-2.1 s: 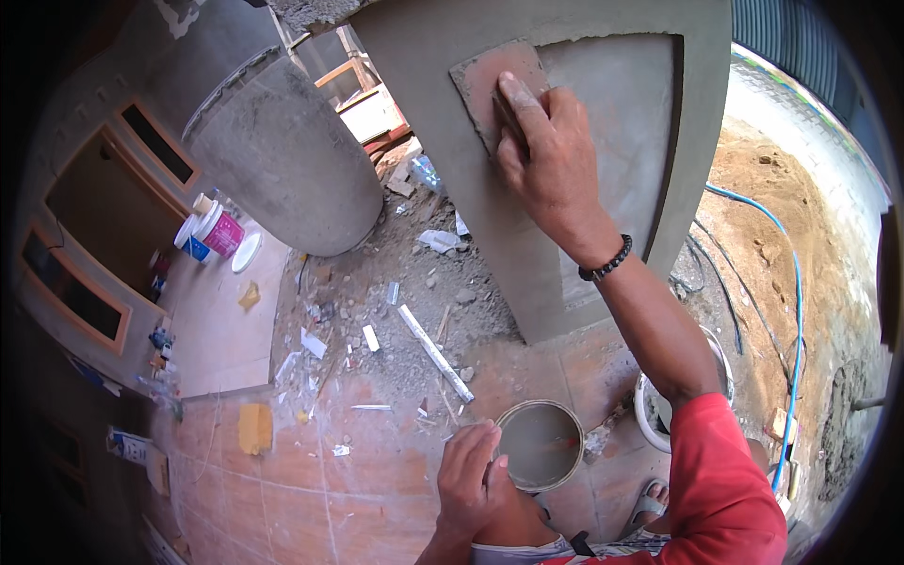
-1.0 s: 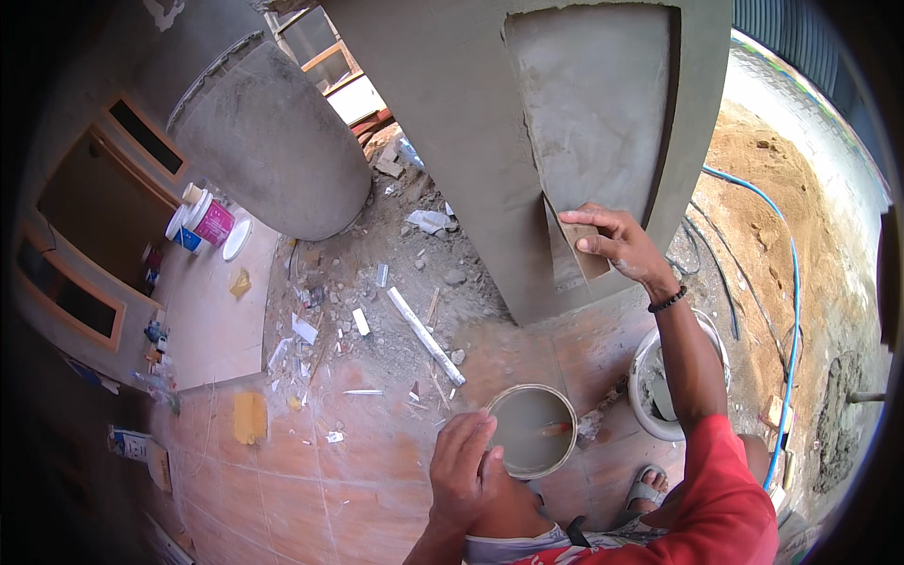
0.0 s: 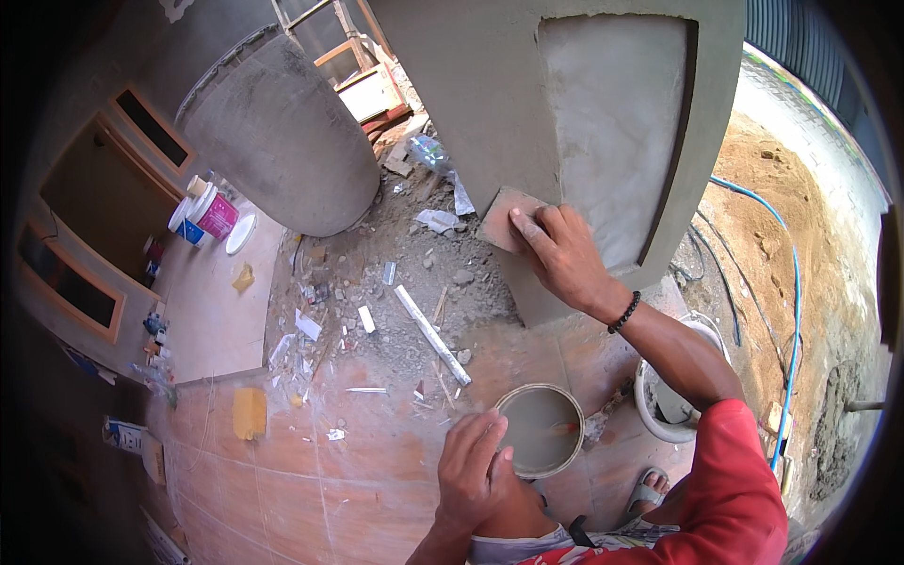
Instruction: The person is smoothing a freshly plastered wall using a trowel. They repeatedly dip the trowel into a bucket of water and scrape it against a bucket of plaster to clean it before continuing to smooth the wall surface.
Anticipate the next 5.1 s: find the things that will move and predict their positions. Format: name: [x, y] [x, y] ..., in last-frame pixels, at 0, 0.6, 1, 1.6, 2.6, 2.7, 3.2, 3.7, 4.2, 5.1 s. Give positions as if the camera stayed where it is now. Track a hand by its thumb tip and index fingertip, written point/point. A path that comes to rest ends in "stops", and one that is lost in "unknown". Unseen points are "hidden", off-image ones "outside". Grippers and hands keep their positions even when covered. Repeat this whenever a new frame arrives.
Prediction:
rectangular plastering trowel: [520, 229] [529, 188] [543, 210] [574, 132] [545, 182] [527, 212] [520, 237] [532, 182] [550, 261] [617, 303]
left hand: [503, 448]/[498, 422] [498, 451]/[494, 426] [503, 453]/[497, 423] [501, 461]/[496, 434] [490, 461]/[483, 436] [490, 460]/[483, 435] [503, 458]/[498, 430] [499, 458]/[495, 431] [498, 463]/[493, 435] [515, 464]/[498, 430]
right hand: [535, 247]/[511, 208] [552, 212]/[515, 179] [555, 232]/[524, 199] [588, 128]/[567, 92] [541, 203]/[554, 157] [527, 235]/[521, 195] [535, 256]/[511, 223] [551, 210]/[525, 167] [553, 273]/[541, 243] [617, 282]/[619, 252]

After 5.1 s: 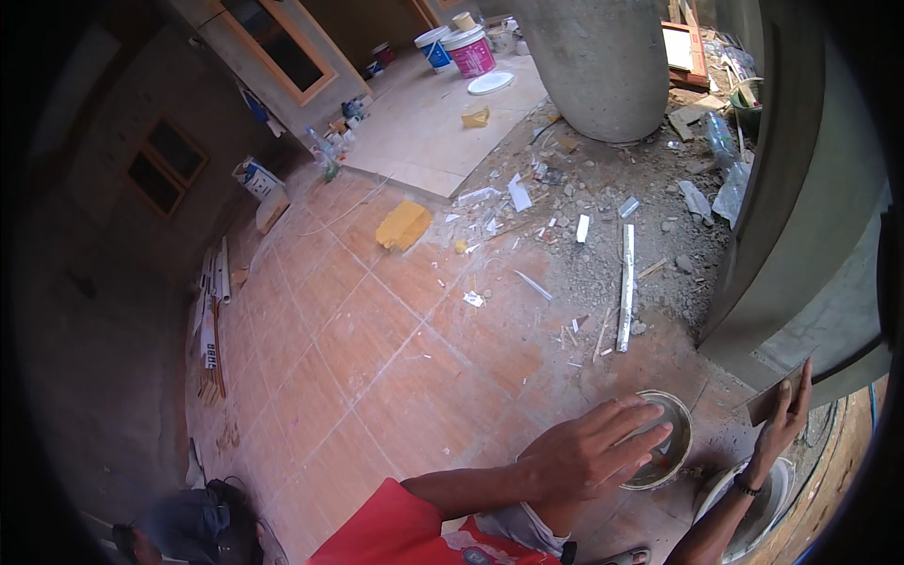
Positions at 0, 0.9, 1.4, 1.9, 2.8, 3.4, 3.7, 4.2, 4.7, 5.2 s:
rectangular plastering trowel: [775, 398] [617, 360] [729, 405] [771, 318] [771, 307] [818, 246] [841, 233] [770, 329] [871, 239] hidden
left hand: [638, 459]/[661, 421] [553, 498]/[552, 465] [610, 453]/[616, 426] [628, 449]/[636, 420] [627, 448]/[646, 423] [631, 445]/[644, 420] [621, 444]/[637, 420] [624, 451]/[644, 426] [631, 457]/[651, 432] [640, 457]/[658, 431]
right hand: [791, 382]/[807, 360] [635, 374]/[617, 357] [740, 423]/[747, 374] [764, 323]/[804, 305] [758, 326]/[784, 283] [801, 276]/[830, 217] [833, 266]/[854, 199] [765, 348]/[784, 302] unknown

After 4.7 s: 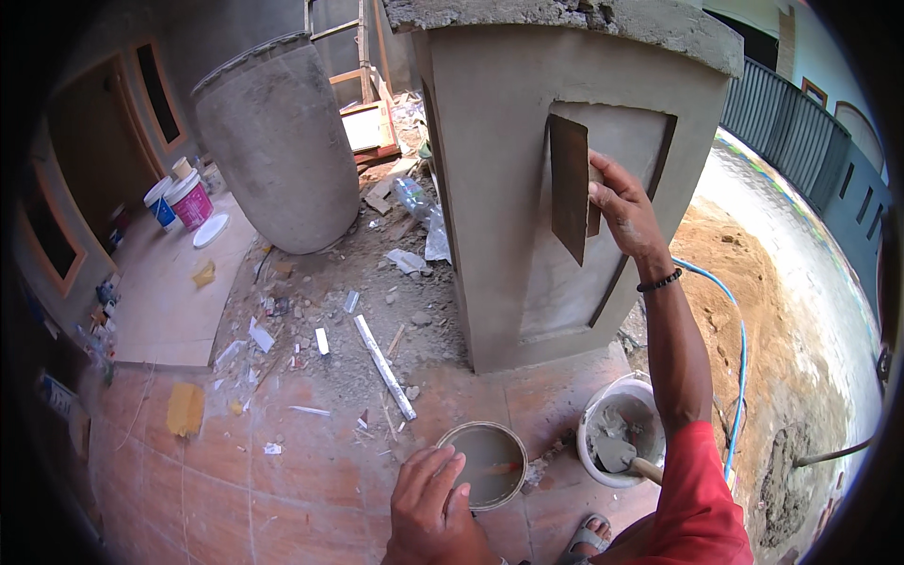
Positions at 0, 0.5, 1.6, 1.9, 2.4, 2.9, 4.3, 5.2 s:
rectangular plastering trowel: [572, 189] [572, 178] [510, 168] [546, 145] [577, 224] [568, 176] [514, 165] [546, 313]
right hand: [587, 184]/[575, 152] [582, 172]/[566, 140] [510, 196]/[513, 144] [542, 170]/[547, 115] [590, 232]/[579, 182] [585, 176]/[561, 124] [537, 203]/[515, 153] [550, 319]/[546, 273]

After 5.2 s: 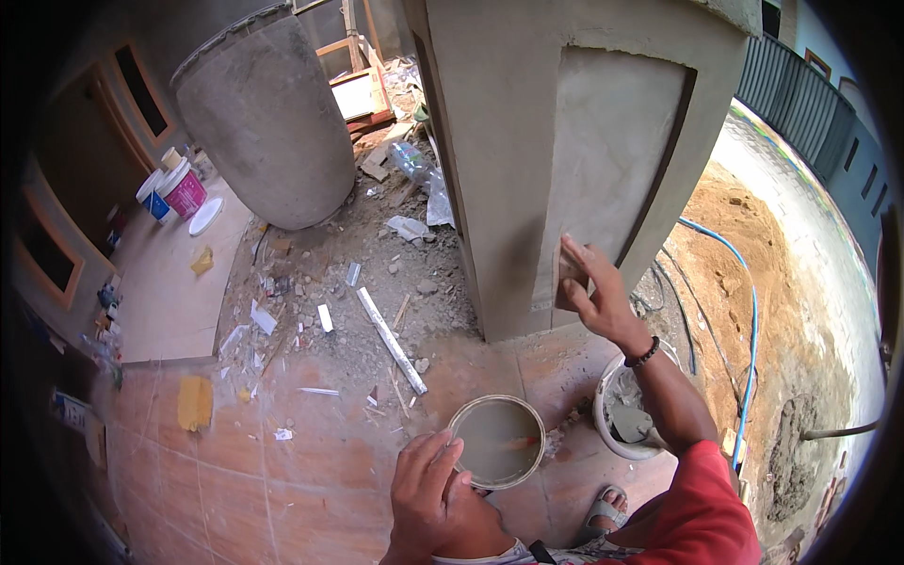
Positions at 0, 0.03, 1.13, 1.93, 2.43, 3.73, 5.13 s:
rectangular plastering trowel: [564, 280] [582, 253] [592, 159] [568, 172] [548, 157] [531, 268] [572, 187]
left hand: [467, 473]/[459, 442] [466, 472]/[459, 441] [488, 470]/[485, 436] [488, 469]/[484, 438] [481, 467]/[476, 437] [502, 462]/[498, 428] [502, 465]/[501, 433]
right hand: [568, 286]/[563, 236] [584, 265]/[583, 212] [606, 165]/[583, 113] [558, 196]/[577, 144] [548, 197]/[553, 140] [543, 290]/[522, 254] [587, 195]/[559, 136]

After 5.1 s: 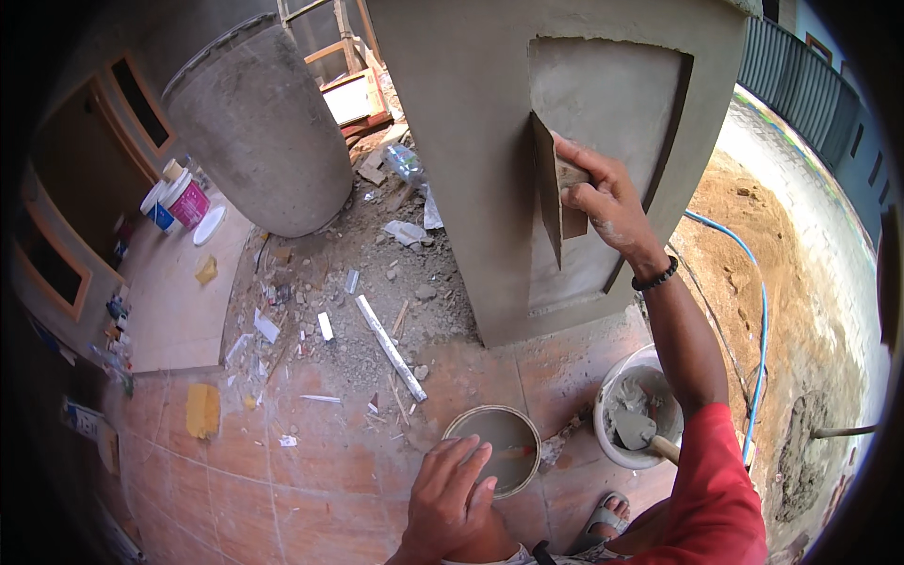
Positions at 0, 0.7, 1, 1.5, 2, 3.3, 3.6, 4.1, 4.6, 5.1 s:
rectangular plastering trowel: [555, 191] [526, 186] [504, 242] [526, 273] [522, 264] [547, 266] [554, 257] [511, 206] [530, 154] [544, 107]
left hand: [487, 480]/[484, 450] [471, 481]/[468, 450] [476, 482]/[472, 452] [491, 485]/[485, 451] [480, 489]/[474, 457] [482, 476]/[478, 445] [478, 479]/[472, 448] [466, 481]/[457, 451] [473, 479]/[465, 449] [478, 472]/[472, 443]
right hand: [571, 199]/[539, 136] [524, 215]/[542, 161] [516, 264]/[504, 216] [549, 282]/[512, 253] [533, 286]/[513, 253] [559, 256]/[535, 206] [554, 259]/[562, 205] [513, 237]/[507, 187] [539, 189]/[523, 135] [543, 132]/[537, 65]

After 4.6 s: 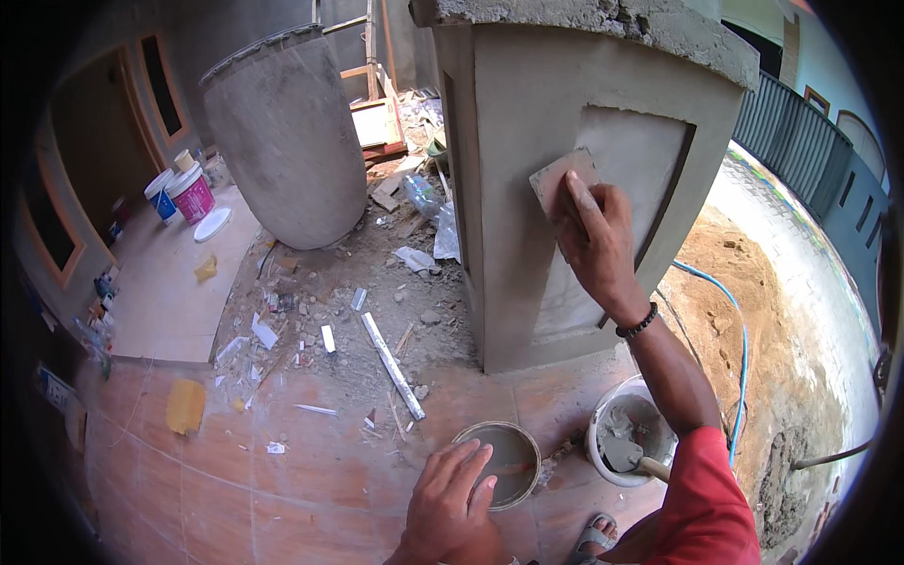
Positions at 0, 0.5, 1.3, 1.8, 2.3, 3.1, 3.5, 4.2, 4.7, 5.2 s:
rectangular plastering trowel: [568, 195] [585, 158] [542, 227] [560, 142] [557, 299] [523, 248] [552, 199] [608, 221] [599, 181] [575, 255]
left hand: [493, 480]/[490, 449] [497, 474]/[496, 445] [509, 473]/[503, 439] [504, 476]/[499, 443] [486, 485]/[485, 451] [476, 473]/[468, 441] [572, 510]/[579, 487] [572, 491]/[573, 484] [572, 481]/[573, 475] [576, 481]/[578, 472]
right hand: [569, 225]/[567, 178] [580, 178]/[586, 123] [542, 250]/[527, 207] [565, 164]/[553, 105] [549, 312]/[554, 273] [517, 279]/[529, 236] [542, 238]/[560, 184] [621, 233]/[610, 193] [615, 182]/[594, 138] [589, 263]/[574, 220]

